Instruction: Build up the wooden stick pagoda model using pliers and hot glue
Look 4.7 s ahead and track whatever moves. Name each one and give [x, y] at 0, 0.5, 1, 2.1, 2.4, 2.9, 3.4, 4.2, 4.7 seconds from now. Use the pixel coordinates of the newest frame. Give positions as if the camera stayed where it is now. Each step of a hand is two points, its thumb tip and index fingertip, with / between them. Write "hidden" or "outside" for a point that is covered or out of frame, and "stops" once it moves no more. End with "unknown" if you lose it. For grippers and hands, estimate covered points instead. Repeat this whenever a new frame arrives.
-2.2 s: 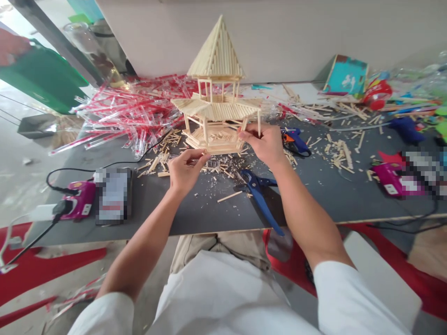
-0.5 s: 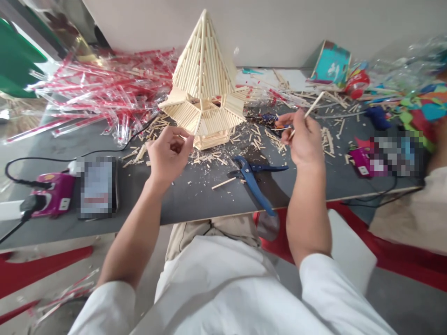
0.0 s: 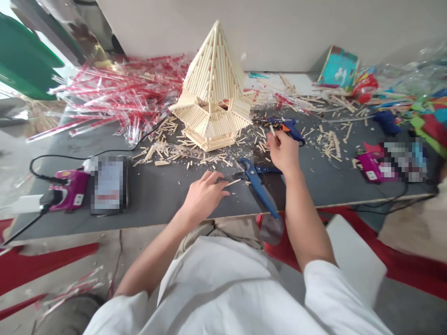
short wooden stick: [231, 183] [227, 171] [209, 153] [211, 154] [212, 154] [210, 153] [210, 151] [208, 149] [208, 148]
left hand: [226, 190]/[227, 187] [215, 172]/[219, 176] [211, 153]/[202, 148] [210, 152]/[205, 143] [210, 151]/[205, 142] [210, 150]/[206, 143] [208, 151]/[206, 143] stops
right hand: [268, 135]/[267, 137] [244, 151]/[242, 151] [207, 161]/[217, 166] [209, 154]/[214, 160] [211, 154]/[216, 156] [210, 155]/[214, 154] [213, 153]/[212, 153] [211, 151]/[215, 149] [209, 150]/[215, 148]

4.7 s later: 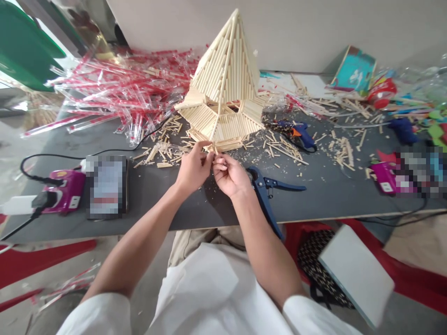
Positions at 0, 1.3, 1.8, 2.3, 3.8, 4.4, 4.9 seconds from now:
blue cutting pliers: [263, 188] [263, 188] [263, 188] [263, 188] [263, 188] [267, 182] [245, 179]
short wooden stick: [215, 152] [216, 154] [228, 167] [222, 171] [240, 163] [234, 154] [231, 153]
left hand: [212, 154]/[212, 147] [209, 154]/[209, 145] [225, 165]/[226, 169] [226, 173]/[223, 185] [221, 173]/[224, 173] [219, 167]/[221, 169] [219, 167]/[220, 171]
right hand: [216, 154]/[223, 153] [215, 155]/[222, 157] [231, 170]/[230, 169] [231, 176]/[223, 176] [252, 180]/[253, 154] [272, 195]/[275, 178] [251, 187]/[256, 204]

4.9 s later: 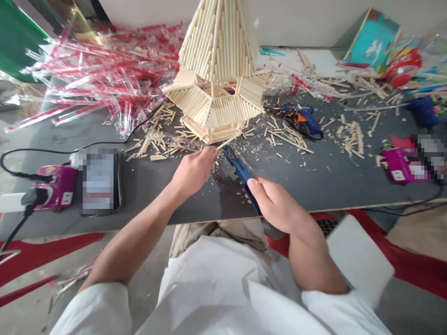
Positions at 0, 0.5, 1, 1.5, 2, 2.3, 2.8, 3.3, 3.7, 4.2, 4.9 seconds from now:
blue cutting pliers: [242, 171] [232, 167] [232, 168] [231, 167] [234, 168] [238, 174] [287, 155] stops
short wooden stick: [227, 142] [233, 149] [234, 150] [232, 148] [231, 153] hidden hidden hidden hidden hidden hidden
left hand: [214, 159]/[216, 162] [213, 162]/[214, 168] [212, 162]/[214, 166] [213, 162]/[215, 167] [218, 166]/[216, 169] [222, 167]/[218, 174] [222, 164]/[223, 166] [222, 163]/[223, 163] [223, 164]/[222, 164] stops
right hand: [249, 179]/[254, 197] [239, 176]/[236, 189] [236, 179]/[231, 183] [233, 177]/[238, 193] [239, 173]/[248, 194] [245, 180]/[257, 199] [285, 166]/[301, 166] [249, 149]/[243, 142] [242, 147]/[244, 132] [243, 132]/[252, 129] [235, 151]/[233, 137]

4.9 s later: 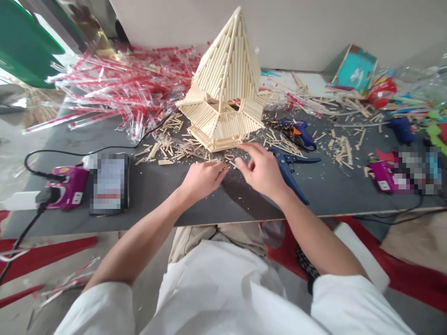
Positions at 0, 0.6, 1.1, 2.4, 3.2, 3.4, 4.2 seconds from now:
left hand: [225, 170]/[224, 172] [222, 171]/[219, 174] [224, 173]/[218, 178] [223, 168]/[224, 168] [225, 164]/[225, 167] [224, 160]/[223, 162] [225, 165]/[227, 163]
right hand: [239, 158]/[236, 146] [216, 154]/[226, 146] [216, 153]/[221, 147] [226, 158]/[220, 141] [241, 166]/[233, 158] [239, 163]/[232, 156] [235, 167]/[233, 169]

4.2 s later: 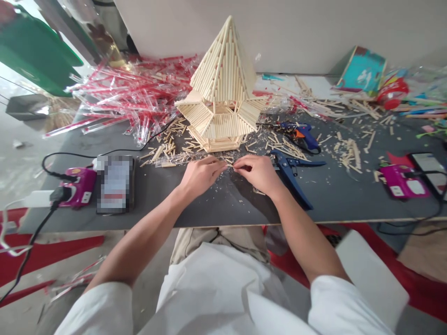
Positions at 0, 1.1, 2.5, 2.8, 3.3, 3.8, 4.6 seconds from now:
short wooden stick: hidden [250, 154] [239, 160] [236, 163] [235, 164] [235, 163] [235, 160]
left hand: [225, 168]/[228, 165] [224, 163]/[228, 163] [233, 169]/[233, 177] [236, 170]/[237, 180] [236, 170]/[236, 180] [235, 170]/[236, 181] [233, 170]/[231, 181]
right hand: [236, 169]/[234, 171] [239, 158]/[241, 160] [232, 162]/[235, 165] [231, 166]/[235, 169] [230, 166]/[233, 173] [231, 165]/[234, 174] [270, 170]/[275, 156]

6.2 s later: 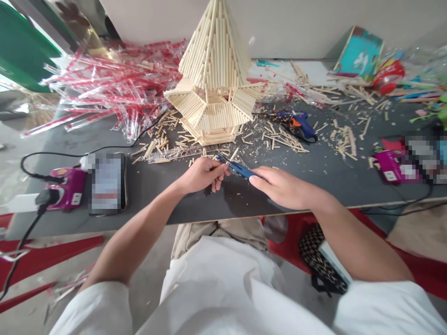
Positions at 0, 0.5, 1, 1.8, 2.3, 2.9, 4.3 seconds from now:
blue cutting pliers: [242, 170] [238, 169] [241, 171] [288, 161] [295, 160] stops
left hand: [231, 166]/[225, 179] [227, 164]/[224, 177] [230, 168]/[225, 181] [225, 162]/[225, 169] [214, 150]/[214, 153] [212, 140]/[210, 146] [211, 143]/[206, 156]
right hand: [249, 176]/[252, 187] [241, 174]/[253, 185] [245, 179]/[258, 184] [289, 170]/[305, 169] [288, 168]/[307, 150] [237, 119]/[232, 122] unknown

